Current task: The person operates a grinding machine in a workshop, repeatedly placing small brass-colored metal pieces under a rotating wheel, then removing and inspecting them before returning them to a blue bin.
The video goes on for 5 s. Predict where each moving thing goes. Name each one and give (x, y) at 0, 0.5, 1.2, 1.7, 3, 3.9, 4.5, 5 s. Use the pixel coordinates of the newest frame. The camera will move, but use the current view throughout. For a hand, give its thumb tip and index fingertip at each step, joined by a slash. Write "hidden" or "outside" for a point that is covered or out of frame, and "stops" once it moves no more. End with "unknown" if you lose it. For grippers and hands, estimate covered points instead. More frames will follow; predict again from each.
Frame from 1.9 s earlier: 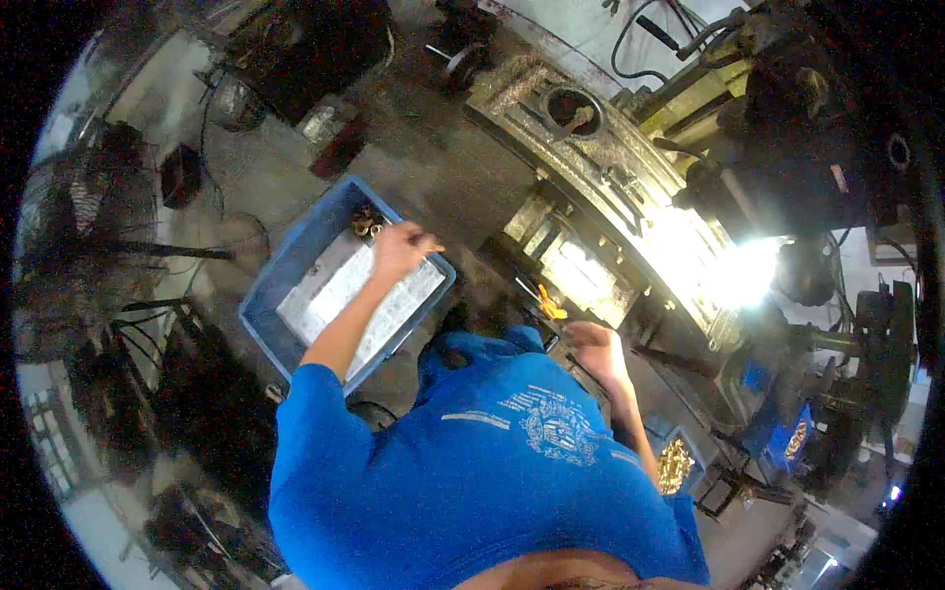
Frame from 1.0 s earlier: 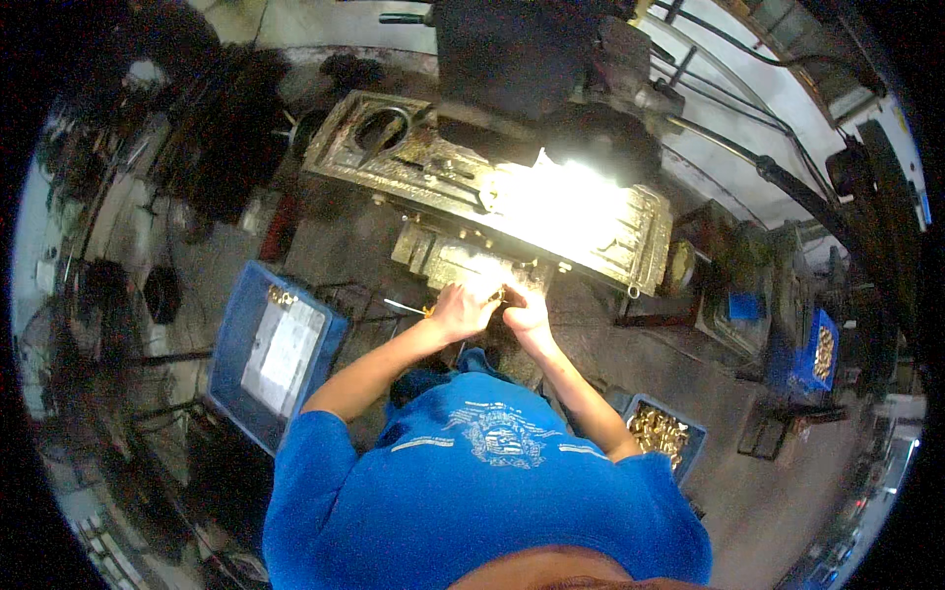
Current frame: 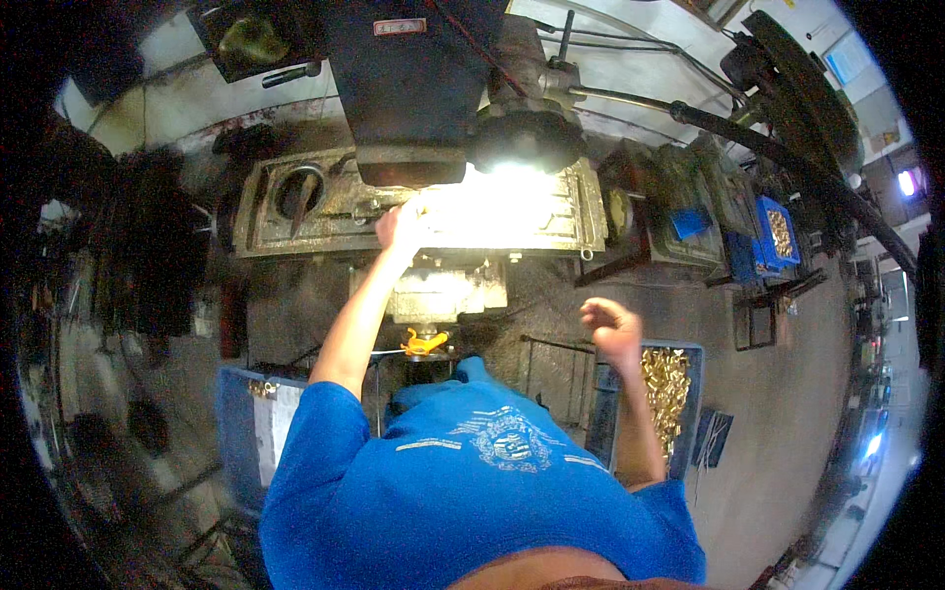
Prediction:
long feed lever with black grip: (756, 146) (782, 176) (604, 269) (580, 245) (559, 242) (553, 240) stops
left hand: (436, 214)/(428, 209) (438, 218)/(413, 229) (429, 218)/(408, 226) (421, 220)/(403, 237) (422, 216)/(402, 229) stops
right hand: (596, 331)/(588, 304) (889, 357)/(921, 285) (599, 400)/(595, 371) (583, 390)/(583, 377) (565, 374)/(572, 371) (558, 364)/(563, 360) (556, 357)/(562, 358) (555, 356)/(561, 358)

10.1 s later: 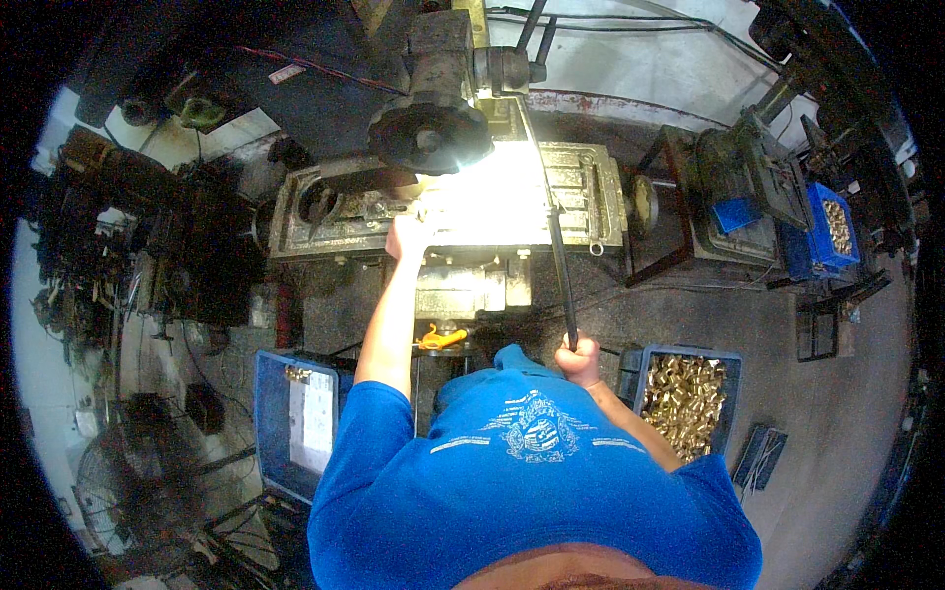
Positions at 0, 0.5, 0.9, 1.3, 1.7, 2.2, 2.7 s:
right hand: (564, 345)/(564, 348) (565, 345)/(565, 349) (561, 345)/(566, 347) (562, 345)/(565, 347) (562, 340)/(564, 343) (560, 336)/(561, 340) (559, 325)/(561, 326)

